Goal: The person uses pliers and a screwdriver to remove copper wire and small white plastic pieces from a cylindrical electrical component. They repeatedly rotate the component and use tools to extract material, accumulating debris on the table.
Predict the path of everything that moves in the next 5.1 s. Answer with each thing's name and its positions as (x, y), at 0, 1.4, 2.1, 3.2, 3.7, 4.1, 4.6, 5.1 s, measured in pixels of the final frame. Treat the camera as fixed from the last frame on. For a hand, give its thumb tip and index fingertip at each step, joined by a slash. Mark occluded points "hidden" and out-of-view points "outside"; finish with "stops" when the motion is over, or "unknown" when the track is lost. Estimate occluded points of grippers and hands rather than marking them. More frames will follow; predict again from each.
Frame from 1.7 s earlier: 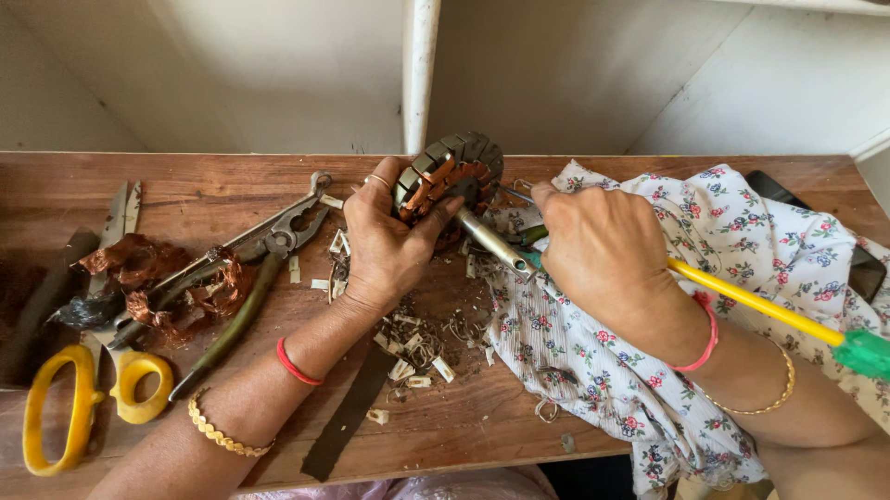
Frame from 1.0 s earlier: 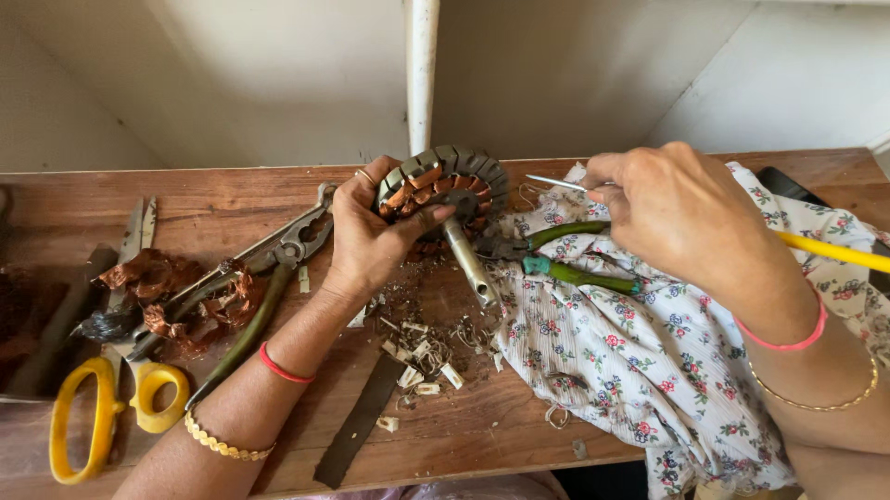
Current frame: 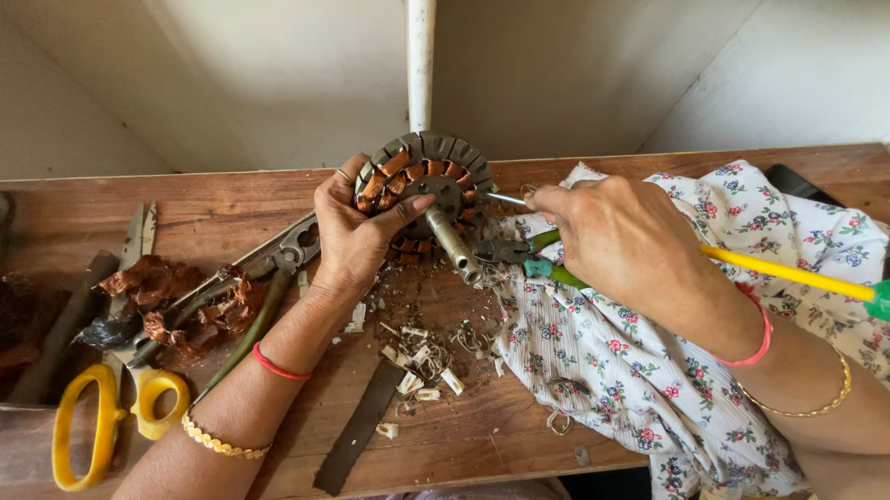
long yellow screwdriver with green handle: (730, 257) (722, 271) (713, 275) (706, 291) (737, 283) (789, 267) (706, 281) (679, 290)
left hand: (427, 197)/(408, 169) (426, 193)/(405, 166) (414, 192)/(395, 155) (448, 211)/(426, 192) (447, 208)/(423, 187) (411, 189)/(393, 156) (405, 184)/(388, 149) (416, 183)/(394, 154)
right hand: (562, 218)/(539, 201) (562, 244)/(531, 227) (554, 239)/(530, 221) (555, 248)/(539, 236) (569, 227)/(539, 219) (599, 215)/(570, 200) (557, 247)/(532, 235) (532, 256)/(503, 226)

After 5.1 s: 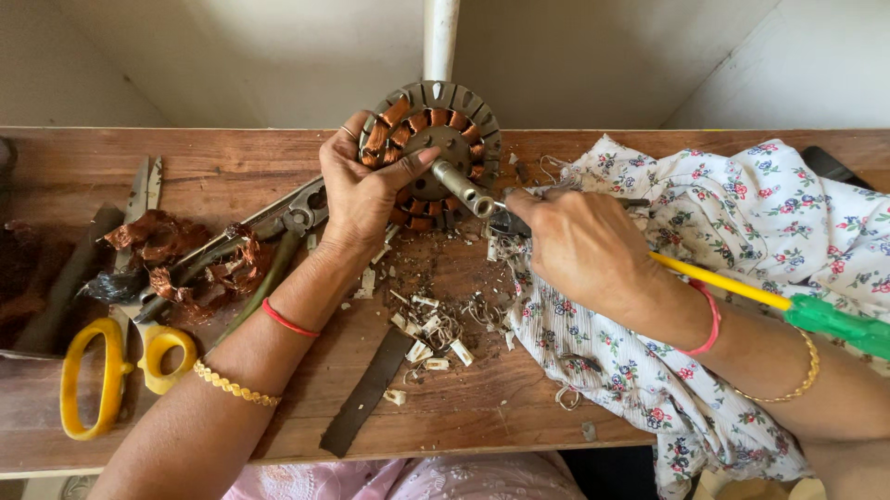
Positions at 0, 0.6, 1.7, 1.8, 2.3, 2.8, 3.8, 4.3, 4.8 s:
round motor stator with copper windings and shaft: (437, 150) (434, 151) (438, 149) (437, 150) (429, 151) (434, 149) (440, 149) (454, 155) (454, 157)
long yellow screwdriver with green handle: (702, 275) (723, 263) (685, 289) (689, 295) (688, 267) (685, 275) (689, 298) (753, 253) (629, 176)
left hand: (433, 152)/(410, 119) (427, 150)/(404, 108) (432, 148)/(410, 117) (426, 144)/(387, 109) (418, 145)/(388, 110) (420, 146)/(384, 110) (440, 152)/(417, 125) (453, 168)/(432, 136) (453, 171)/(432, 137)
right hand: (549, 233)/(521, 201) (564, 224)/(545, 219) (535, 243)/(508, 221) (537, 248)/(501, 212) (540, 235)/(512, 213) (541, 240)/(506, 205) (535, 258)/(514, 235) (582, 227)/(556, 209) (643, 180)/(617, 160)

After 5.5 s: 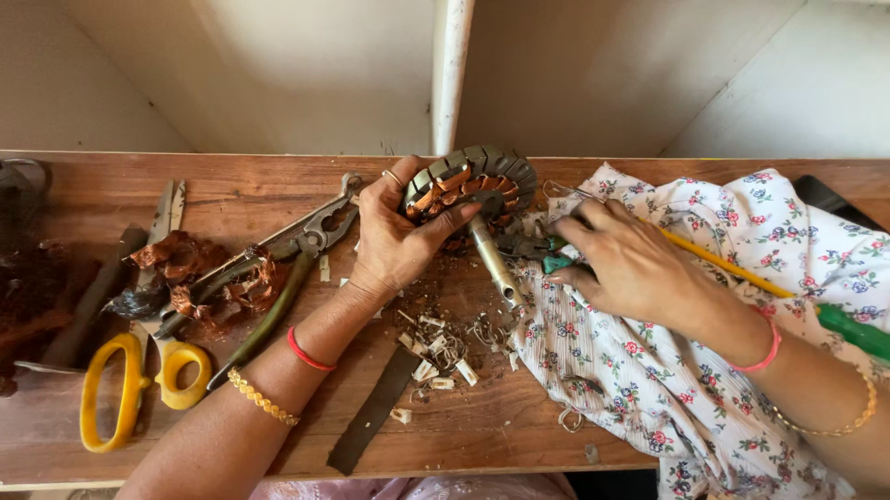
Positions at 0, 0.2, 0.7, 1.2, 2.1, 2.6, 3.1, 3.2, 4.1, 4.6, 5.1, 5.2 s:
round motor stator with copper windings and shaft: (473, 189) (467, 189) (467, 196) (476, 199) (499, 234) (496, 235) (496, 236) (500, 236) (491, 207) stops
green-handled cutting pliers with teal tape: (553, 256) (553, 256) (561, 275) (588, 247) (668, 220) (632, 210) (729, 206) (663, 223) (601, 242) (585, 281) (577, 277) (577, 277)
white floral cloth: (681, 354) (681, 354) (681, 354) (707, 341) (698, 336) (682, 333) (696, 334) (670, 372) stops
left hand: (473, 209)/(455, 174) (468, 207)/(449, 174) (465, 213)/(449, 181) (472, 215)/(453, 190) (481, 256)/(486, 205) (480, 251)/(484, 205) (481, 254)/(480, 210) (480, 257)/(474, 213) (464, 241)/(470, 192) stops
right hand: (561, 280)/(561, 234) (579, 292)/(565, 230) (616, 307)/(576, 256) (603, 264)/(606, 229) (617, 209)/(630, 187) (595, 224)/(602, 213) (721, 211)/(655, 200) (640, 227)/(597, 218) (610, 292)/(606, 250) (620, 345)/(594, 336) (605, 340)/(569, 326) (606, 340)/(574, 327)

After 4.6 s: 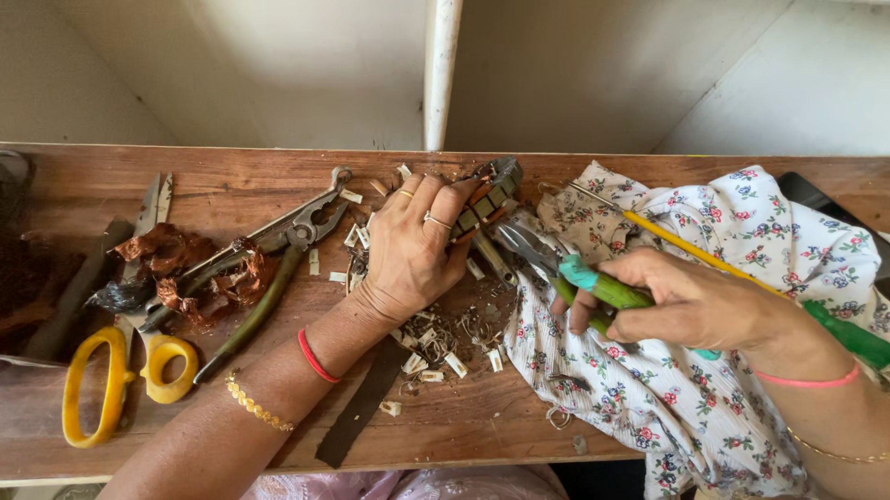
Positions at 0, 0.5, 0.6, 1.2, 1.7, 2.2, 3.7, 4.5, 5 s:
green-handled cutting pliers with teal tape: (578, 275) (571, 271) (570, 271) (585, 248) (593, 256) (588, 250) (575, 268) stops
right hand: (612, 338)/(587, 329) (597, 333)/(562, 319) (599, 333)/(566, 320) (631, 301)/(596, 298) (634, 310)/(607, 306) (630, 306)/(623, 303) (566, 328)/(571, 319) (600, 330)/(588, 302) (597, 332)/(564, 319)

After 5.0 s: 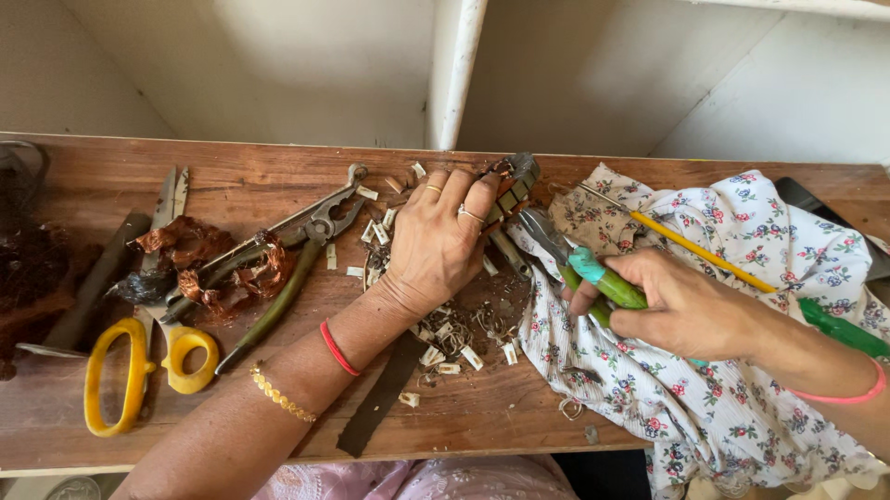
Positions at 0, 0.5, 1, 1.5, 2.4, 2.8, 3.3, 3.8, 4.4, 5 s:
green-handled cutting pliers with teal tape: (585, 268) (593, 252) (587, 257) (584, 255) (573, 259) (574, 259) (624, 258) (594, 269) (582, 272) (580, 262)
right hand: (610, 324)/(577, 312) (625, 313)/(615, 304) (605, 315)/(610, 305) (562, 293)/(585, 291) (551, 290)/(589, 294) (549, 297)/(587, 303) (624, 310)/(621, 265) (612, 327)/(588, 312) (605, 328)/(565, 302) (599, 323)/(575, 300)

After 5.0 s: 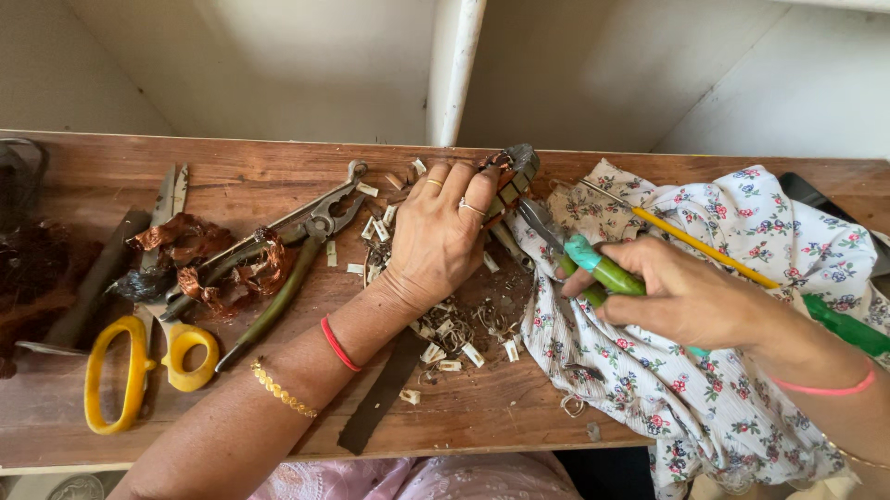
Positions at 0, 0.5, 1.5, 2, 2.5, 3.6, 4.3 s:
green-handled cutting pliers with teal tape: (581, 256) (590, 244) (583, 250) (577, 249) (574, 251) (581, 237) (575, 241)
right hand: (600, 317)/(576, 294) (607, 300)/(607, 290) (562, 304)/(580, 296) (557, 284)/(593, 298) (554, 286)/(593, 295) (563, 279)/(577, 262) (558, 304)/(561, 265)

